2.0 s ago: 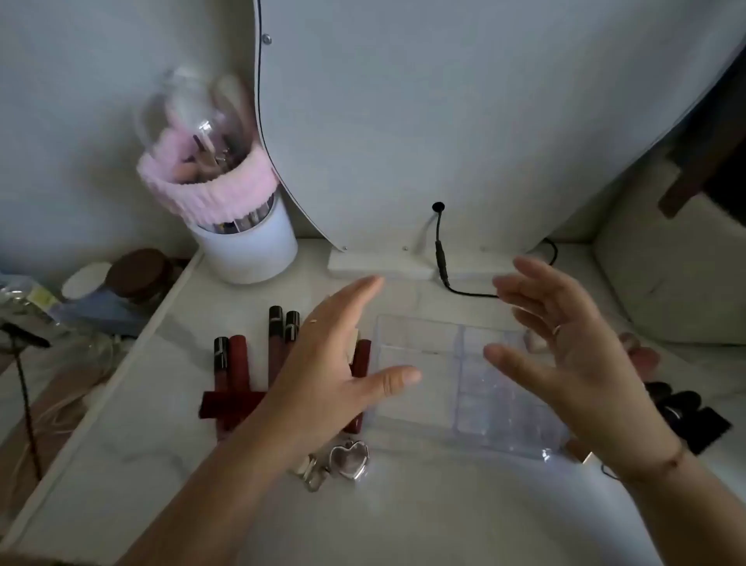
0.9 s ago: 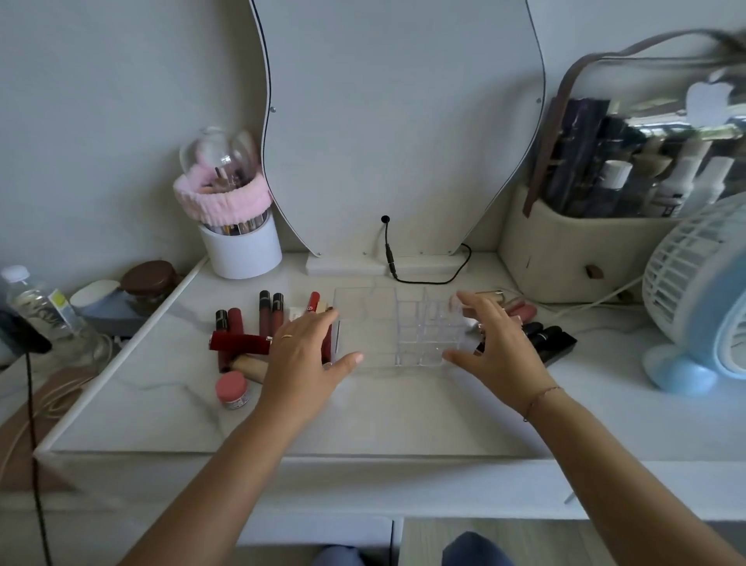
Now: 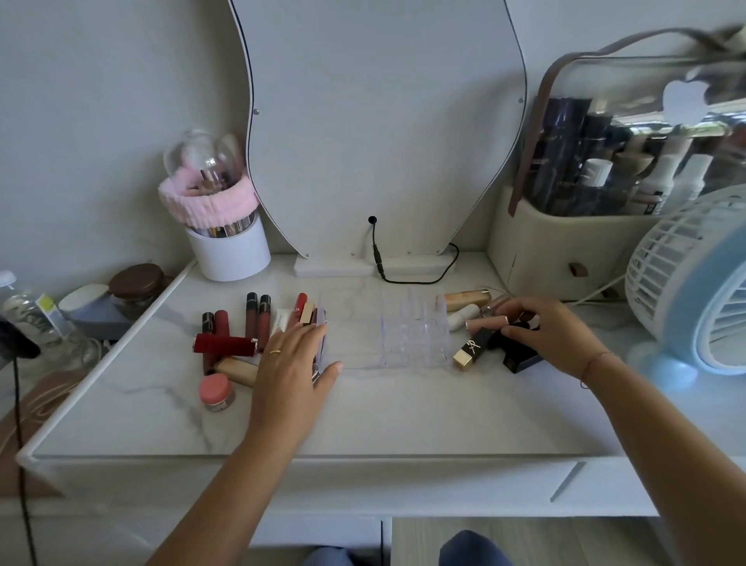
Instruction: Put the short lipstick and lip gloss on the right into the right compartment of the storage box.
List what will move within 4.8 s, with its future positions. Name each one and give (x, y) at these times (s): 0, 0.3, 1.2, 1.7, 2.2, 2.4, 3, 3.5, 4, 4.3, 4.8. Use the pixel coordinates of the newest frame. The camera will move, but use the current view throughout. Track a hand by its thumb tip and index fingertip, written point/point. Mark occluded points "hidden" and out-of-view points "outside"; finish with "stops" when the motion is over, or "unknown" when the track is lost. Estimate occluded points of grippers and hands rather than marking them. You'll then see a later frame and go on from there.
peach lip gloss with clear cap: (488, 323) (496, 306) (392, 341) stops
black and gold square lipstick: (472, 348) (472, 348) (472, 348) (472, 348) (472, 348) (472, 348) (461, 312) (437, 311) stops
black square lipstick: (521, 359) (521, 359) (521, 359) (521, 359) (521, 359) (521, 359) (521, 359) (521, 359) (521, 359) (531, 357) (501, 349)
left hand: (335, 365)/(323, 329) (332, 363)/(323, 328) (334, 363)/(319, 318) (335, 361)/(315, 315) (334, 364)/(317, 318) stops
right hand: (503, 329)/(493, 317) (510, 311)/(503, 299) (398, 332)/(389, 319) (394, 334)/(390, 308) (482, 356)/(485, 320) (472, 366)/(460, 324) (459, 321)/(462, 313) (436, 304)/(437, 294) (515, 346)/(513, 328) (526, 375)/(527, 341) (478, 335)/(481, 320)

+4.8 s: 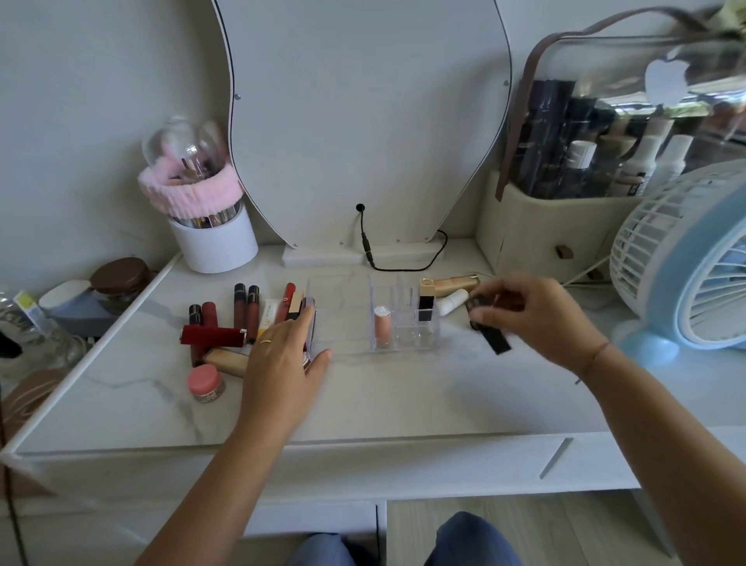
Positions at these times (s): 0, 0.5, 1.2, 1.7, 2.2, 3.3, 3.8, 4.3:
black square lipstick: (490, 330) (373, 251) (374, 282) stops
black bullet-shaped lipstick: (501, 322) (501, 322) (501, 322) (501, 322) (521, 321) (393, 259) (391, 272) (393, 273)
right hand: (467, 316)/(470, 302) (393, 241)/(396, 229) (379, 273)/(381, 261) (491, 286)/(503, 268) (497, 327)/(525, 309) (400, 248)/(398, 237) (393, 264)/(389, 257) (481, 294)/(501, 277)

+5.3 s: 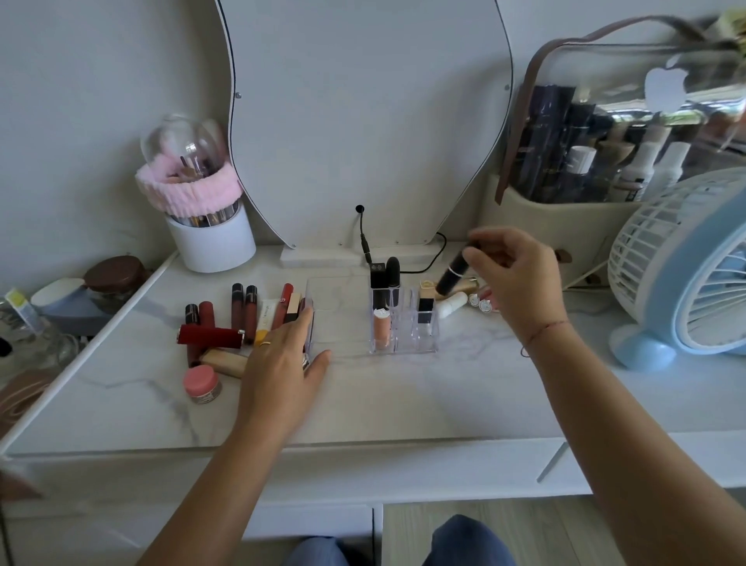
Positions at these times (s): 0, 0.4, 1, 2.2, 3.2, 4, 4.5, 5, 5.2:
black bullet-shaped lipstick: (456, 271) (381, 288) stops
rose lip gloss with clear cap: (495, 300) (495, 300) hidden (499, 303) (406, 326) stops
rose lip gloss with clear cap: (479, 295) (479, 295) (479, 295) (479, 295) hidden (467, 306) (456, 303) (428, 321) (429, 320)
right hand: (467, 251)/(467, 235) (381, 273)/(381, 262) (435, 259)/(438, 251) (490, 309)/(491, 301) (407, 317)/(407, 304) (471, 316)/(471, 304) (450, 305)/(471, 271) (426, 303)/(431, 296) (427, 303)/(433, 295)

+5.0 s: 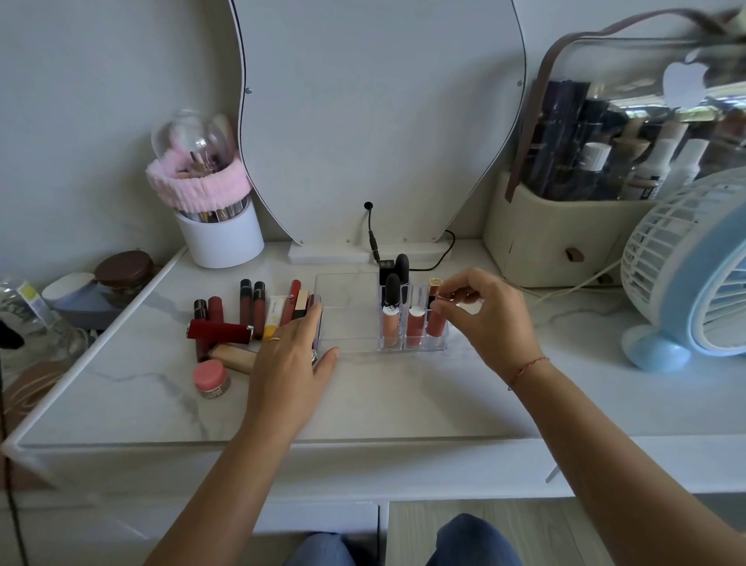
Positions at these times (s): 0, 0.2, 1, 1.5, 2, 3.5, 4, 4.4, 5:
white bullet-shaped lipstick: (453, 308) (453, 308) (453, 308) (453, 308) (457, 315) (416, 291) stops
gold lip gloss tube: (467, 284) (467, 284) (467, 284) (467, 284) (467, 284) (467, 284) (467, 284) (466, 275) (432, 254)
right hand: (436, 300)/(441, 294) (437, 300)/(443, 293) (481, 287)/(483, 275) (444, 327)/(436, 289) (449, 329)/(452, 301) (411, 280)/(409, 270) (469, 299)/(464, 276) (471, 271)/(473, 256) (438, 234)/(428, 213)

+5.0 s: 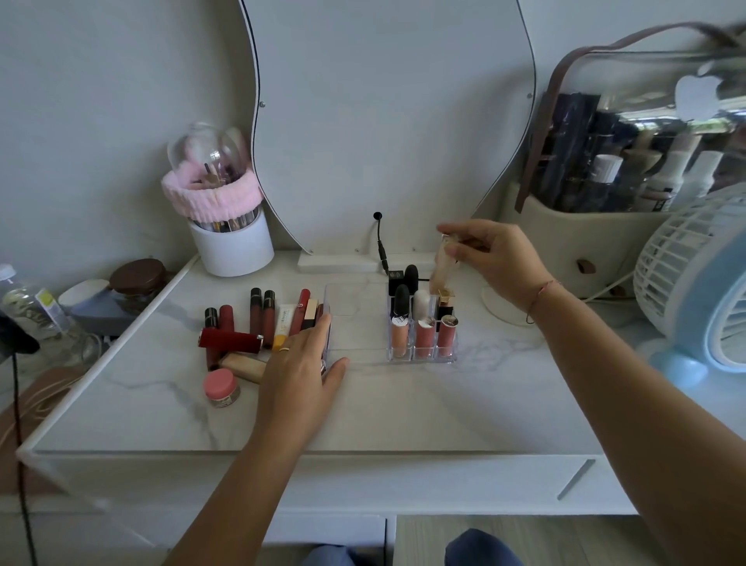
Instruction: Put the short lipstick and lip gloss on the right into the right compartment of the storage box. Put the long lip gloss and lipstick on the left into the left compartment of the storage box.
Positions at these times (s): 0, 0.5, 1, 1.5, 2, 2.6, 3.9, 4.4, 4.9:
gold lip gloss tube: (443, 266) (439, 286) stops
long red lip gloss with black cap: (211, 327) (211, 327) (211, 327) (211, 327) (211, 327) (205, 344) (326, 283) (317, 284) (303, 268)
left hand: (343, 360)/(328, 313) (342, 363)/(329, 315) (343, 357)/(325, 310) (212, 294)/(203, 286) (227, 343)/(223, 326) (221, 307)/(205, 321) (340, 264)/(341, 246) (339, 257)/(330, 239) (246, 316)/(233, 310)
right hand: (448, 245)/(438, 224) (438, 274)/(428, 268) (424, 356)/(442, 302) (435, 343)/(442, 308) stops

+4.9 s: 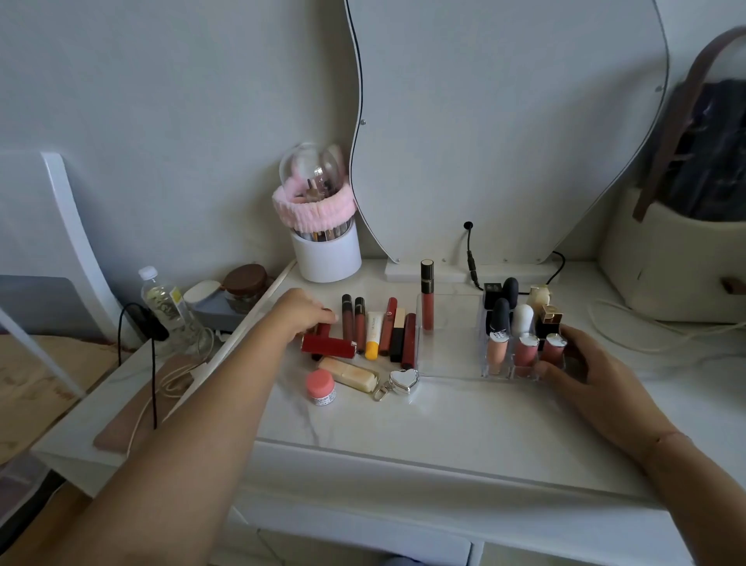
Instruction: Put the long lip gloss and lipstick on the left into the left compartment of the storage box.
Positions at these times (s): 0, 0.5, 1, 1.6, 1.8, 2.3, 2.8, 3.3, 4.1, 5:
long all-red lip tube: (323, 331) (315, 307) (377, 237) (425, 305) (426, 312) stops
long mauve lip gloss with black cap: (347, 317) (347, 317) (347, 317) (347, 317) (347, 317) (347, 317) (347, 317) (347, 317) (343, 327) (463, 254)
left hand: (338, 321)/(327, 314) (321, 287)/(316, 274) (373, 209)/(373, 191) (427, 286)/(424, 267) (427, 297)/(424, 278) (433, 294)/(432, 280) (431, 288)/(421, 272) (362, 294)/(345, 301) (352, 307)/(344, 308) (463, 230)/(465, 207)

